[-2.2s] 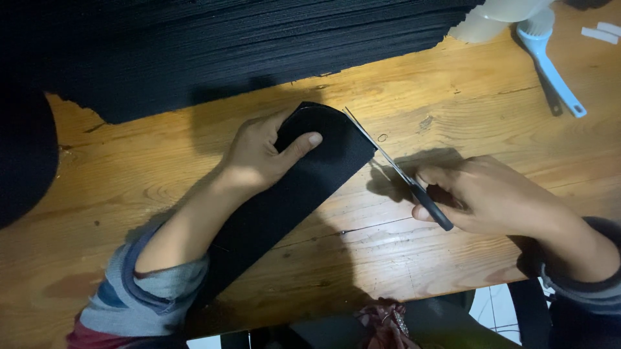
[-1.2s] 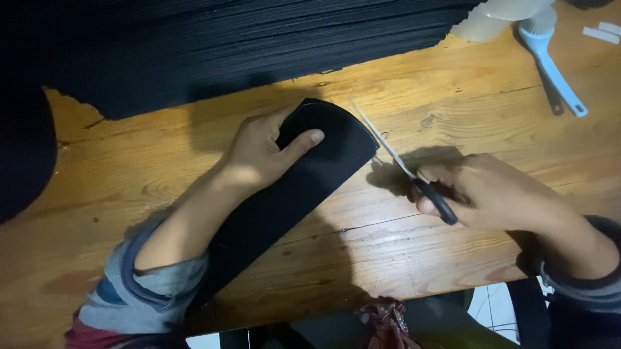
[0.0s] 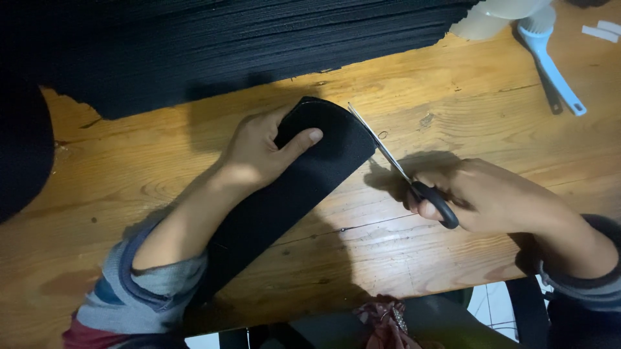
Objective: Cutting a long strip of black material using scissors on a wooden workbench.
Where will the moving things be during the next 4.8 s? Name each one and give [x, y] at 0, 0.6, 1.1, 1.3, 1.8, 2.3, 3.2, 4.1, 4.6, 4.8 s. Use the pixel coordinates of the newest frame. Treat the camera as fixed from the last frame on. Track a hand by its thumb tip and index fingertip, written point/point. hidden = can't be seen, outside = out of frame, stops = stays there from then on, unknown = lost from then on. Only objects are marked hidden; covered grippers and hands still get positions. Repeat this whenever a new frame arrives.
black-handled scissors: [407, 176] [404, 176] [401, 174] [399, 173] [391, 166] [390, 166] [393, 168] stops
left hand: [316, 131]/[316, 118] [317, 133]/[308, 131] [316, 134]/[313, 126] [316, 132]/[310, 130] [314, 131]/[312, 122] [313, 133]/[308, 130] [315, 135]/[312, 131] [316, 135]/[313, 126] [319, 138]/[317, 131] [320, 139]/[322, 126]
right hand: [413, 208]/[382, 191] [411, 210]/[375, 184] [404, 206]/[370, 178] [407, 208]/[370, 176] [399, 215]/[420, 185] [398, 217]/[420, 183] [402, 222]/[424, 191] [404, 217]/[423, 188] [413, 223]/[410, 174] [411, 223]/[434, 182]

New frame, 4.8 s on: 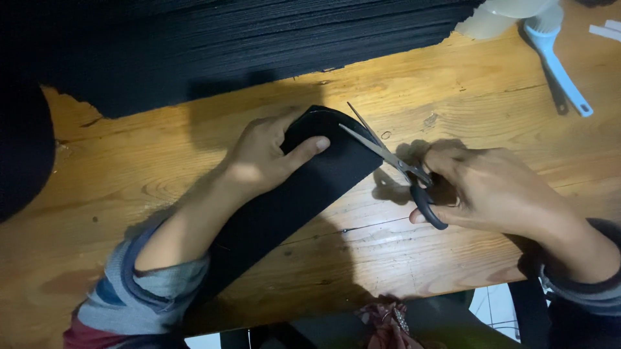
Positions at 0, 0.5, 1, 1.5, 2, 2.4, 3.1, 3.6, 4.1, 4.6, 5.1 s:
black-handled scissors: [402, 167] [399, 168] [414, 157] [417, 164] [410, 178] [406, 178] [404, 176] [400, 172] stops
left hand: [323, 138]/[325, 125] [323, 141]/[324, 113] [326, 145]/[322, 134] [326, 145]/[326, 136] [326, 143]/[328, 131] [326, 143]/[327, 129] [323, 143]/[323, 136] [325, 144]/[324, 138] [326, 144]/[322, 134] [325, 147]/[327, 126] [326, 151]/[328, 126]
right hand: [414, 224]/[438, 182] [412, 228]/[438, 187] [417, 206]/[443, 179] [428, 219]/[446, 181] [429, 239]/[438, 195] [421, 235]/[441, 203] [416, 233]/[442, 202] [411, 230]/[438, 199] [406, 230]/[438, 195] [407, 219]/[434, 190] [413, 222]/[420, 179]

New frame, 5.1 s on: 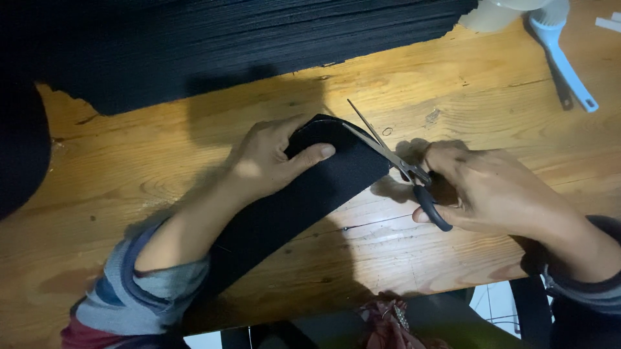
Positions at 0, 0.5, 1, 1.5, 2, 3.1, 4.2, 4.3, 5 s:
black-handled scissors: [403, 166] [404, 162] [408, 166] [428, 160] [420, 179] [412, 180] [404, 171] stops
left hand: [327, 148]/[329, 123] [329, 146]/[327, 135] [329, 149]/[324, 132] [329, 145]/[330, 133] [329, 145]/[329, 129] [330, 145]/[330, 124] [328, 144]/[324, 125] [329, 143]/[330, 127] [327, 147]/[324, 134]
right hand: [415, 220]/[422, 176] [414, 215]/[440, 171] [423, 217]/[439, 178] [436, 209]/[453, 184] [450, 210]/[432, 192] [432, 228]/[436, 211] [412, 232]/[431, 183] [411, 233]/[426, 171] [407, 229]/[446, 191]

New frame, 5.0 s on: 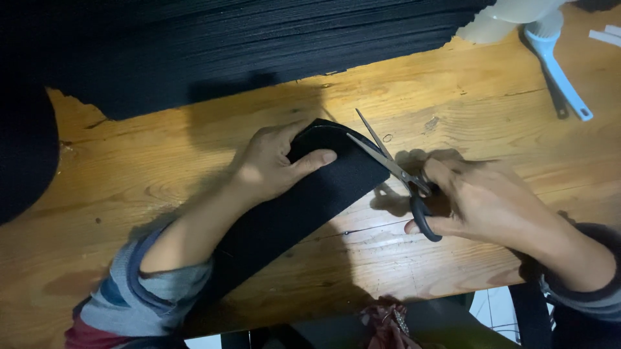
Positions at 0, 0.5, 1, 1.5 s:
right hand: [408, 233]/[446, 196] [413, 232]/[437, 189] [408, 232]/[436, 187] [408, 227]/[428, 180]

